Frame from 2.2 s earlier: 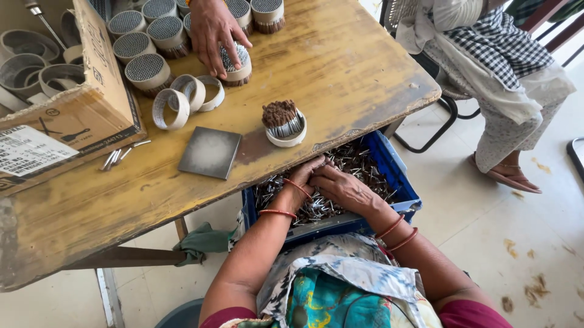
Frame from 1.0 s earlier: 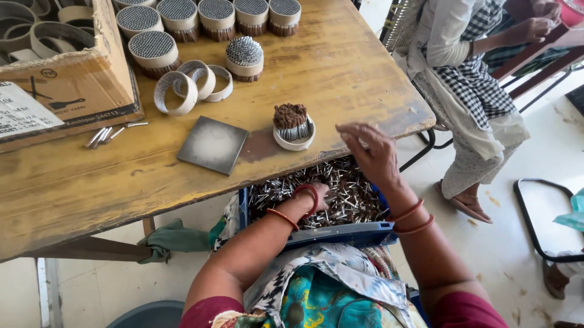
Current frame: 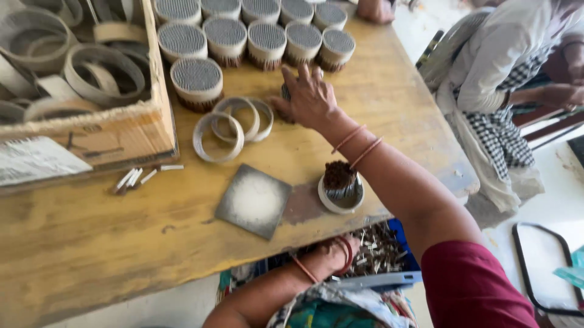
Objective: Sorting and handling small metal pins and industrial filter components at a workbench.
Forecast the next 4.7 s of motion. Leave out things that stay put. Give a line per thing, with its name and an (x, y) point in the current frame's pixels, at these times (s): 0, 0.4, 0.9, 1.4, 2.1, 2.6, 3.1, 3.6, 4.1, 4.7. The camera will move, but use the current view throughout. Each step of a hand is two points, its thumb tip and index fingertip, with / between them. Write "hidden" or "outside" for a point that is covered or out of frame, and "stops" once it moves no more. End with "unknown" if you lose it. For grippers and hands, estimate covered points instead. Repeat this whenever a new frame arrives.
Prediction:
bunch of metal pins with brown bristles: hidden hidden hidden hidden hidden hidden hidden hidden (362, 239) (357, 226)
left hand: (352, 242)/(351, 242) (352, 249)/(350, 247) (347, 248)/(350, 245) (346, 251)/(349, 248) (346, 251)/(350, 247) (350, 245)/(350, 233) (325, 256)/(328, 249) (350, 238)/(348, 223) (360, 219)/(360, 216) (370, 243)/(367, 229)
right hand: (273, 99)/(286, 66) (294, 125)/(269, 71) (276, 124)/(279, 63) (280, 110)/(273, 84) (321, 123)/(323, 75) (381, 297)/(375, 275) (351, 303)/(350, 289) (365, 244)/(361, 229) (368, 259)/(376, 232) (403, 235)/(401, 224)

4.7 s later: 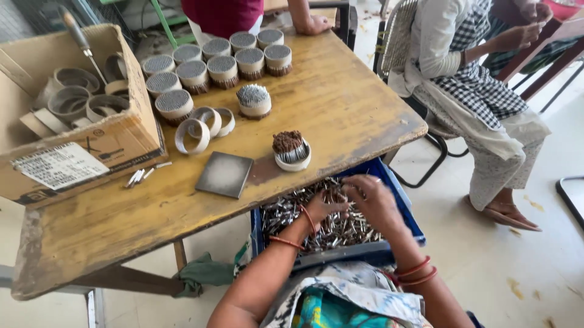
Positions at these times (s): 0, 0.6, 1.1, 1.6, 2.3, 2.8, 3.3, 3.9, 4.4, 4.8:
bunch of metal pins with brown bristles: (334, 196) (329, 202) (323, 198) (322, 203) (324, 199) (330, 200) (327, 202) (326, 191) (328, 193) (325, 198)
left hand: (347, 207)/(343, 198) (333, 188)/(335, 187) (324, 185)/(327, 185) (328, 186)/(332, 189) (332, 196)/(333, 192) (335, 206)/(333, 195) (337, 205)/(336, 201) (336, 198)/(334, 190) (337, 204)/(335, 192) (331, 184)/(334, 182)
right hand: (353, 185)/(353, 178) (336, 204)/(334, 192) (324, 223)/(318, 201) (327, 207)/(325, 198) (341, 194)/(336, 186) (332, 204)/(326, 191) (331, 206)/(325, 198) (337, 192)/(336, 180) (337, 198)/(334, 191) (330, 203)/(328, 192)

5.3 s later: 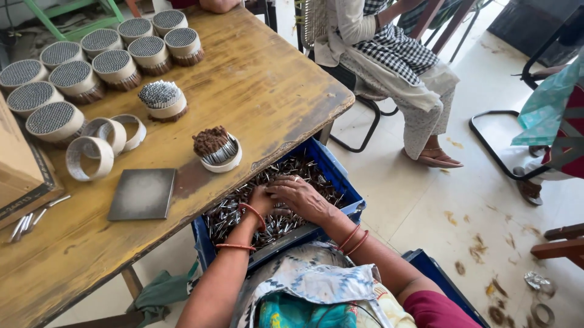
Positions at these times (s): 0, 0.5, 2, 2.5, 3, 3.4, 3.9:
left hand: (283, 188)/(285, 182) (281, 190)/(283, 184) (276, 177)/(278, 175) (280, 190)/(278, 188) (278, 179)/(281, 177) (290, 193)/(291, 189) (290, 194)/(289, 185)
right hand: (275, 204)/(266, 187) (281, 195)/(271, 187) (279, 192)/(276, 184) (277, 204)/(268, 193) (280, 189)/(277, 182) (290, 176)/(286, 174) (287, 176)/(280, 172)

